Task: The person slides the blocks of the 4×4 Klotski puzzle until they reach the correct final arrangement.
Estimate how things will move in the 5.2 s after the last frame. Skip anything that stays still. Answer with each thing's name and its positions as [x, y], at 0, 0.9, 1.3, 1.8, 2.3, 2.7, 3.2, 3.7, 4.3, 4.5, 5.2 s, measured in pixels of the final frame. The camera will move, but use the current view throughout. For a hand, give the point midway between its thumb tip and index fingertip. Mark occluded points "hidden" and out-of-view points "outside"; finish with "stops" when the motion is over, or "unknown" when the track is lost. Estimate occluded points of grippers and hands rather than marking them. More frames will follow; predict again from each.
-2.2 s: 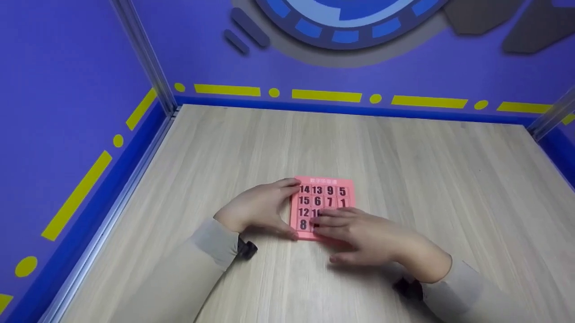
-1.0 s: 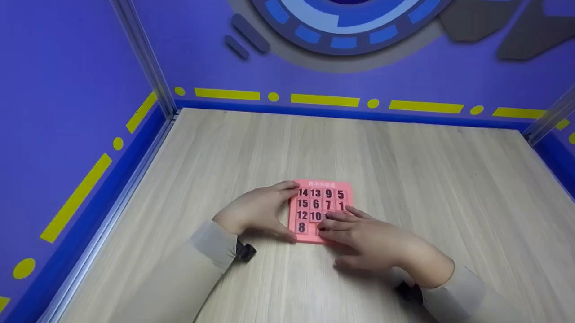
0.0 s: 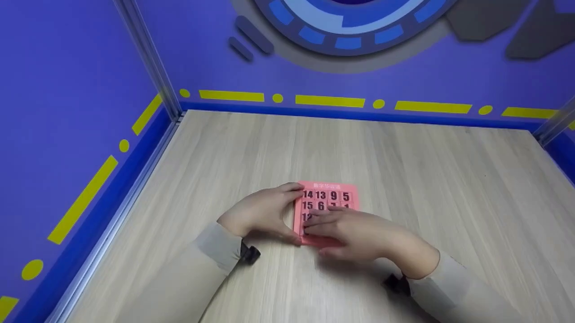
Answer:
pink number 8 tile: [306, 230] [315, 230] [319, 230] stops
pink number 12 tile: [306, 217] [306, 217] [306, 217] [306, 217] [307, 218] [307, 224] [307, 230] stops
right hand: [316, 243] [322, 249] [326, 248] [314, 227] [315, 226] [313, 229] [312, 236] [315, 220] [315, 224] [314, 227] [314, 229]

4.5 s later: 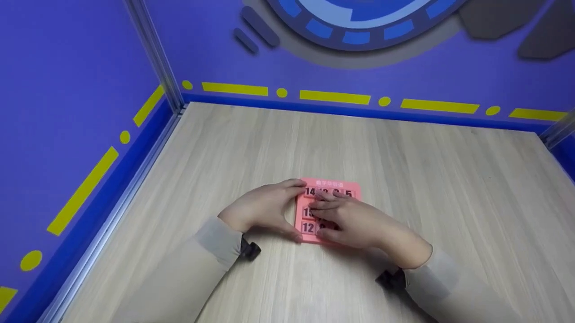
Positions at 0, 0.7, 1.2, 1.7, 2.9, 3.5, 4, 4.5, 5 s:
pink number 14 tile: [310, 191] [310, 191] [310, 193] [310, 198] [309, 203] stops
pink number 13 tile: [323, 192] [323, 192] hidden hidden [323, 193] [319, 192] [312, 192] stops
right hand: [316, 224] [317, 227] [317, 211] [317, 215] [331, 206] [329, 210] [323, 213] [322, 215] [344, 205]

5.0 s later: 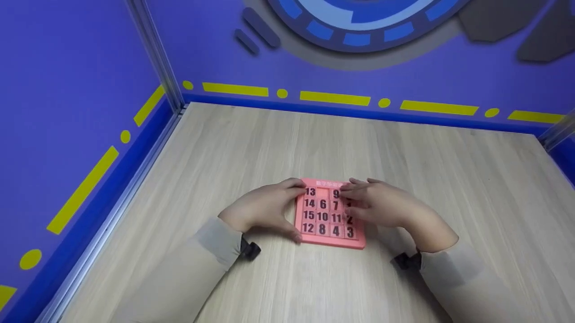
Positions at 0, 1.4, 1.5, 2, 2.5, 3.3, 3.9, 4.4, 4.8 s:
pink number 9 tile: [336, 193] [325, 192] stops
pink number 5 tile: hidden hidden hidden hidden [348, 195] [341, 194] [335, 194] stops
right hand: [344, 205] [334, 211] [334, 211] [333, 211] [356, 206] [352, 212] [349, 216] [355, 225] [354, 221]

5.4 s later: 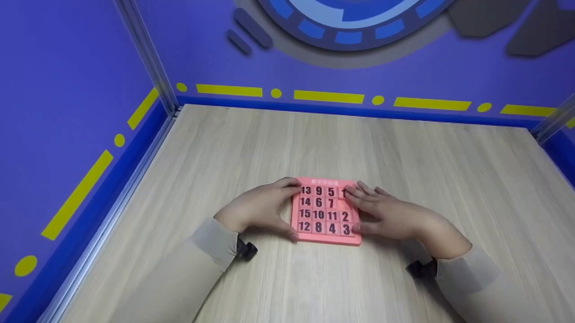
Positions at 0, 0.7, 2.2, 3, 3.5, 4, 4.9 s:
pink number 2 tile: [345, 216] [345, 216] [345, 204] stops
pink number 3 tile: [346, 230] [346, 230] [346, 230] [346, 226] [345, 218] stops
right hand: [350, 213] [352, 239] [356, 235] [356, 249] [356, 241] [349, 239] [351, 250]

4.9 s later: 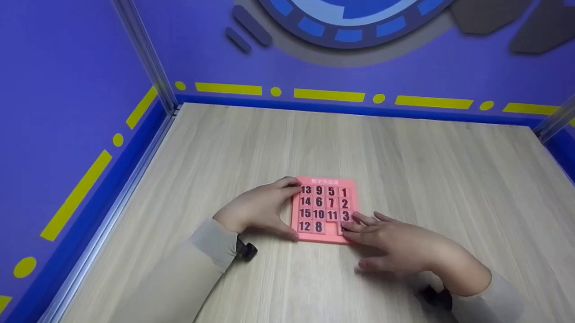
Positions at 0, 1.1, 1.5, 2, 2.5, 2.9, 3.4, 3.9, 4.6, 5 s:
pink number 8 tile: [319, 227] [320, 227] [322, 228] [331, 228] [333, 227] hidden hidden hidden [333, 229] [333, 229]
pink number 12 tile: [305, 226] [305, 226] [305, 226] [305, 226] [305, 226] [305, 227] [310, 226] [319, 227] stops
right hand: [351, 250] [328, 243] [330, 242] [339, 244] [339, 240] [316, 243] [320, 244] [327, 245] [317, 224] [317, 226]

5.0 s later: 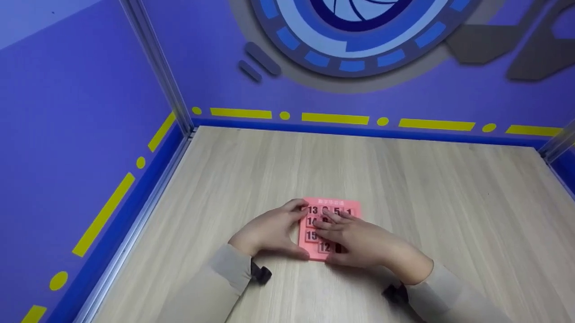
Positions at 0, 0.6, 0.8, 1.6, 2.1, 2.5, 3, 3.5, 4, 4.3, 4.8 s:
pink number 13 tile: [313, 209] [313, 209] [313, 209] [313, 209] [312, 211] [311, 213] [311, 221] stops
pink number 9 tile: [325, 210] [325, 210] [325, 210] [325, 210] [325, 210] [325, 210] [325, 210] [325, 210] [323, 211] [318, 210] [312, 210]
right hand: [323, 246] [322, 251] [321, 255] [322, 234] [321, 226] [320, 230] [321, 239] [326, 233] [331, 226] [326, 229] [320, 232]

